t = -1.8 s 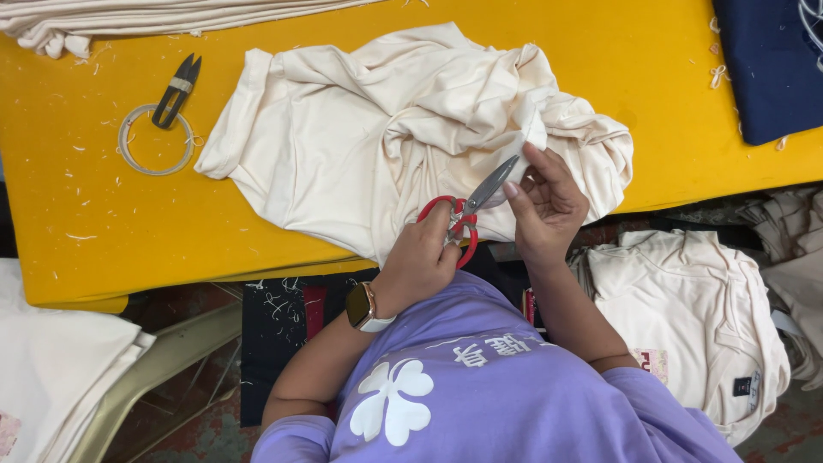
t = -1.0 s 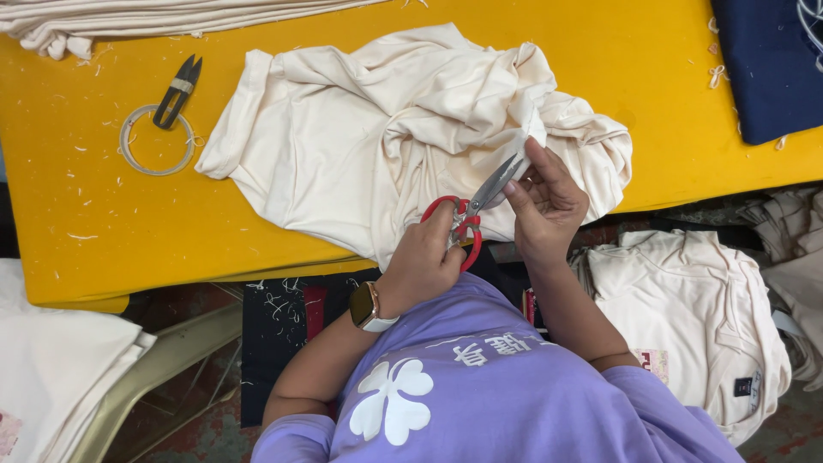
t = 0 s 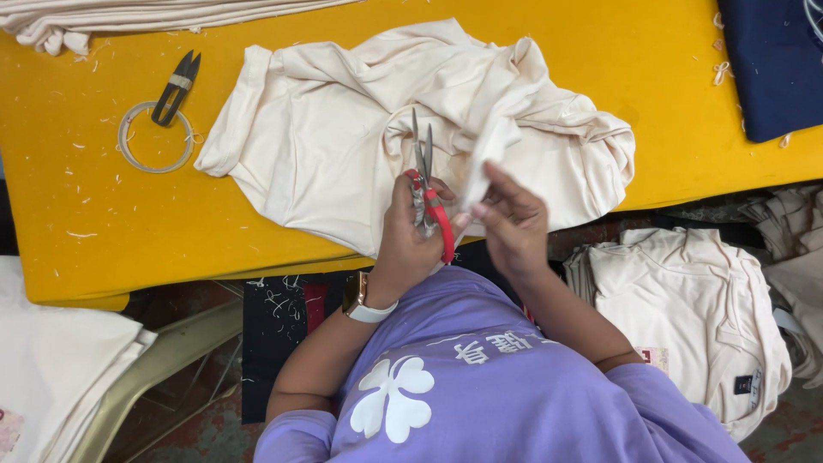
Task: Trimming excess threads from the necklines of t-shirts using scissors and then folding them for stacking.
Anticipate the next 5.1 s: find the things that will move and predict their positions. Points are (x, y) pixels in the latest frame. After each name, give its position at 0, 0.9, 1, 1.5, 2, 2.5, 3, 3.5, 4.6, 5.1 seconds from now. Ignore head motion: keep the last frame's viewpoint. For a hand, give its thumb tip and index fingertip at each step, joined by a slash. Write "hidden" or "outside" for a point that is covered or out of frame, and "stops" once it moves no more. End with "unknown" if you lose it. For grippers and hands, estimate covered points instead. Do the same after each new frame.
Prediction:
red-handled scissors: (426, 190) (421, 222) (421, 221) (441, 215) (449, 213) (449, 214) (452, 212) (452, 213) (456, 206) (461, 205)
left hand: (458, 219)/(439, 188) (425, 248)/(420, 226) (427, 251)/(419, 225) (425, 249)/(428, 217) (432, 250)/(436, 216) (434, 252)/(437, 218) (436, 251)/(438, 214) (437, 250)/(442, 220) (442, 245)/(446, 211) (448, 246)/(449, 207)
right hand: (475, 211)/(491, 169) (474, 177)/(484, 134) (472, 177)/(485, 134) (485, 186)/(513, 139) (487, 187)/(520, 139) (491, 181)/(520, 135) (490, 182)/(523, 133) (495, 176)/(521, 132) (490, 180)/(515, 131) (489, 184)/(524, 127)

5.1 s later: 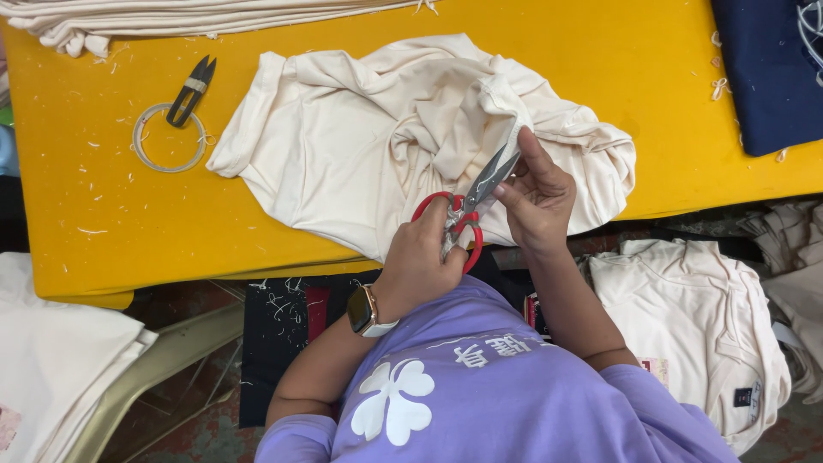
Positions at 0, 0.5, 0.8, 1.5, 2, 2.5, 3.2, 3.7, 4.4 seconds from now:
red-handled scissors: (465, 208) (464, 209) (466, 209) (469, 205) (474, 200) (477, 195) (477, 189) (475, 184) (429, 156)
left hand: (452, 248)/(454, 210) (450, 248)/(454, 214) (454, 245)/(461, 214) (459, 241)/(466, 214) (464, 237)/(469, 202) (465, 237)/(468, 199) (468, 230)/(468, 191) (465, 223)/(468, 183) (436, 195)/(443, 144)
right hand: (493, 188)/(529, 133) (498, 182)/(528, 131) (499, 185)/(528, 133) (511, 175)/(534, 133) (501, 181)/(537, 123) (497, 188)/(539, 125) (492, 191)/(534, 130) (490, 191)/(523, 144) (499, 187)/(537, 126)

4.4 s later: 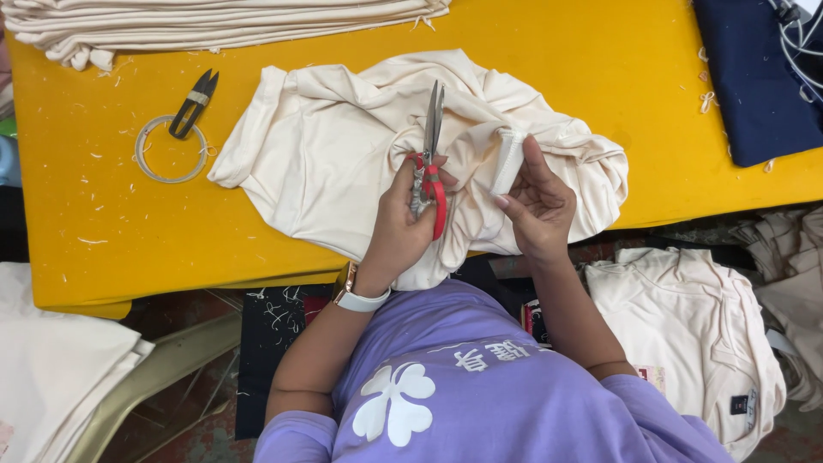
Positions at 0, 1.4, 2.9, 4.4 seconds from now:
red-handled scissors: (428, 167) hidden (375, 198) (412, 225)
cream t-shirt: (417, 157) (324, 291) (458, 144) (457, 144)
left hand: (434, 205)/(441, 156) (9, 357)/(1, 327) (419, 222)/(393, 196) (422, 250)/(402, 222)
right hand: (496, 197)/(532, 138) (422, 120)/(398, 94) (449, 200)/(478, 136) (465, 189)/(493, 136)

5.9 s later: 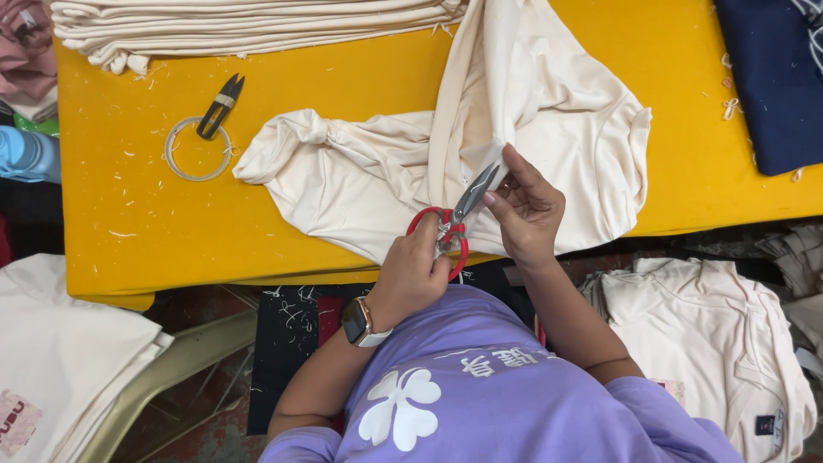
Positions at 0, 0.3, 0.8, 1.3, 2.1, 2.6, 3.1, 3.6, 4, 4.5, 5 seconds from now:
red-handled scissors: (454, 221) (454, 222) (456, 225) (460, 221) (458, 217) (458, 217) (463, 218) (469, 214) (454, 217) (461, 216) (468, 215)
left hand: (438, 259)/(444, 221) (441, 258)/(443, 221) (442, 261)/(446, 228) (444, 258)/(451, 225) (442, 255)/(445, 219) (441, 255)/(446, 220) (445, 257)/(453, 228) (455, 252)/(460, 218) (436, 254)/(441, 221) (445, 256)/(451, 221) (453, 254)/(457, 217)
right hand: (484, 195)/(511, 152) (487, 195)/(512, 151) (500, 192)/(514, 162) (497, 195)/(517, 156) (489, 191)/(519, 144) (493, 188)/(515, 148) (503, 184)/(520, 153) (497, 189)/(518, 148) stops

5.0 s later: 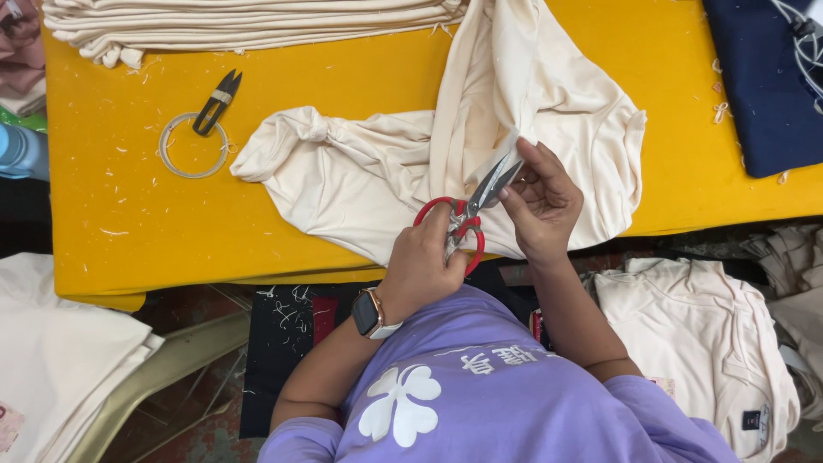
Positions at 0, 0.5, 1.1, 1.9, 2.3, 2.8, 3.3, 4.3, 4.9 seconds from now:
right hand: (495, 190)/(524, 144) (504, 191)/(529, 147) (506, 193)/(528, 152) (501, 191)/(528, 144) (511, 186)/(531, 150) (517, 186)/(533, 154) (506, 189)/(533, 143) (506, 189)/(534, 146) (507, 196)/(532, 154)

